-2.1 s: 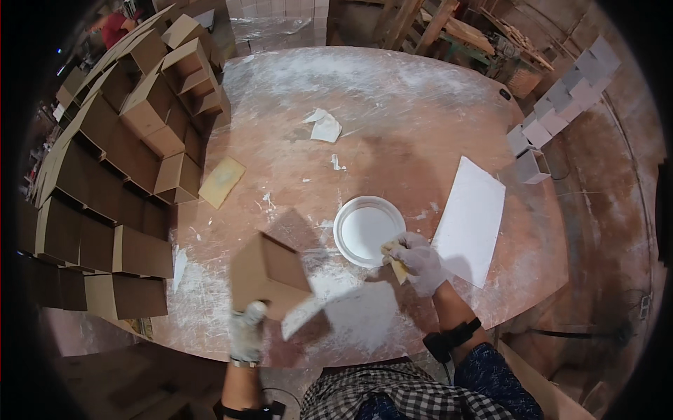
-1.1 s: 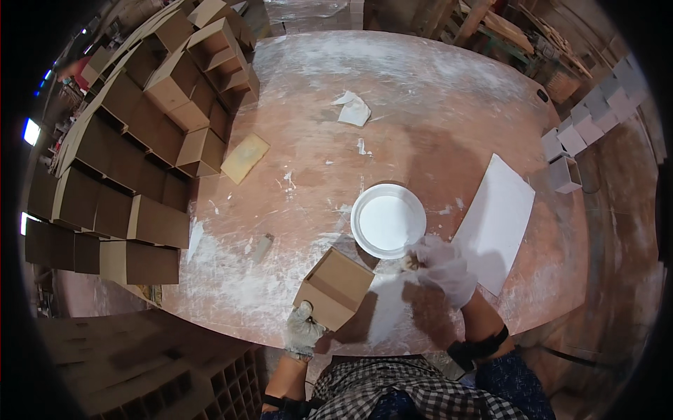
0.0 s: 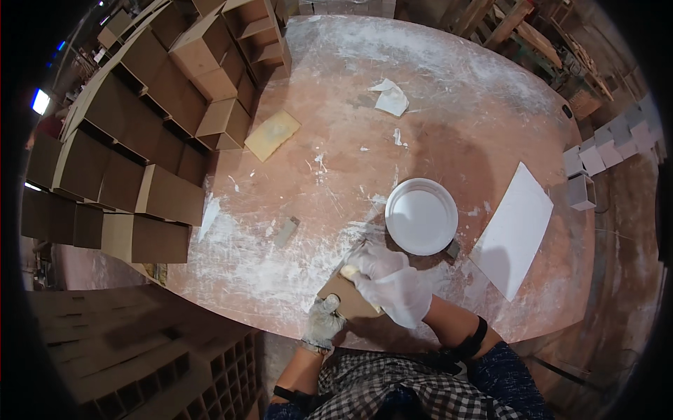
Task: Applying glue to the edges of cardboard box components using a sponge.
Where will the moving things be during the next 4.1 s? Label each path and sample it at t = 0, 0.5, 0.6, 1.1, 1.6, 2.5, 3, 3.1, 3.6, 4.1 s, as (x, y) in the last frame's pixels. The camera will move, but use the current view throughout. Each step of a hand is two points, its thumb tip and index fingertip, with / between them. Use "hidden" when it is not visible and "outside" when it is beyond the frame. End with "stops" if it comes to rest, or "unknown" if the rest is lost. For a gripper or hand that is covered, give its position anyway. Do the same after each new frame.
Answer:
small brown cardboard box: (349, 292) (350, 286) (350, 289) (346, 291) (337, 279) (355, 292) (355, 290) (354, 290) (348, 279) (357, 305)
small yellow glue sponge: (350, 272) (372, 280) (364, 275) (369, 297) (353, 289) (368, 304) (353, 317) (357, 314) (364, 297) (355, 305)
left hand: (333, 299)/(337, 283) (325, 290)/(335, 272) (323, 287)/(333, 269) (317, 289)/(322, 273) (316, 302)/(322, 283) (318, 277)/(336, 266) (320, 269)/(333, 259) (321, 270)/(332, 260) (323, 315)/(327, 299) (329, 304)/(339, 290)
right hand: (360, 273)/(357, 265) (387, 288)/(374, 292) (376, 272)/(363, 271) (382, 309)/(372, 304) (362, 292)/(355, 282) (380, 311)/(369, 308) (366, 323)/(358, 320) (371, 321)/(364, 318) (375, 302)/(364, 293) (368, 310)/(355, 302)

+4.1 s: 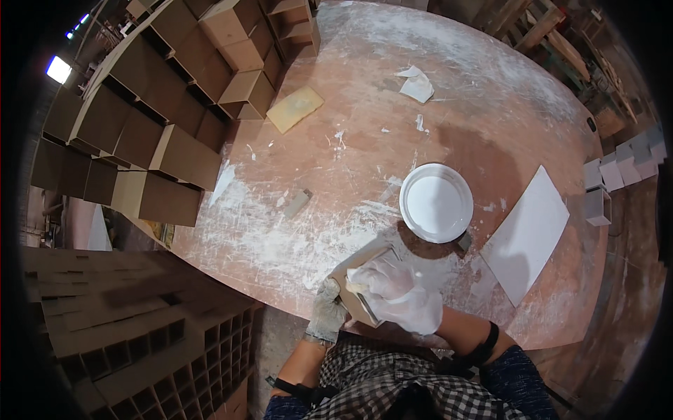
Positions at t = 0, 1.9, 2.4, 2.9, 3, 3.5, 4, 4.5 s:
small brown cardboard box: (360, 288) (369, 288) (371, 285) (375, 283) (372, 284) (372, 282) (369, 281) (372, 287)
small yellow glue sponge: (356, 285) (400, 286) (403, 279) (415, 274) (406, 263) (384, 302) (363, 299) (393, 274)
left hand: (331, 282)/(343, 271) (333, 272)/(347, 265) stops
right hand: (369, 292)/(357, 281) (405, 290)/(400, 282) (409, 268)/(408, 259) (409, 267)/(405, 266) (410, 253)/(408, 250) (391, 294)/(385, 292) (377, 304)/(367, 295) (405, 274)/(399, 274)

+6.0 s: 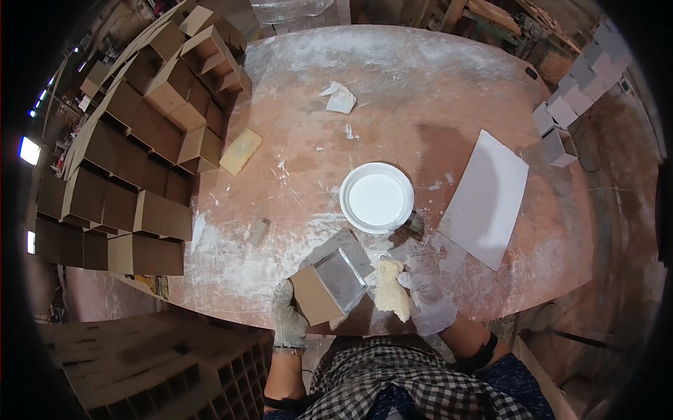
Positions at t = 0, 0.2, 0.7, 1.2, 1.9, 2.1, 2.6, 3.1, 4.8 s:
small brown cardboard box: (327, 289) (328, 289) (347, 285) (344, 277) (346, 273) (347, 274) (346, 274) (347, 278) (345, 283)
small yellow glue sponge: (390, 289) (379, 282) (350, 272) (347, 278) (356, 301) (356, 303) (356, 287) (359, 269) (349, 260)
left hand: (286, 283)/(294, 275) (291, 275)/(297, 273) (324, 268)/(334, 265) (340, 283)/(348, 269) (349, 284)/(359, 274) (348, 284)/(361, 274) (350, 281)/(367, 276) (348, 286)/(355, 277) (357, 292)/(355, 279)
right hand: (401, 277)/(381, 261) (396, 275)/(374, 259) (364, 284)/(349, 270) (354, 288)/(345, 276) (370, 308)/(357, 296) (369, 306)/(359, 300) (368, 288)/(356, 276) (364, 270)/(358, 260) (356, 274)/(349, 259)

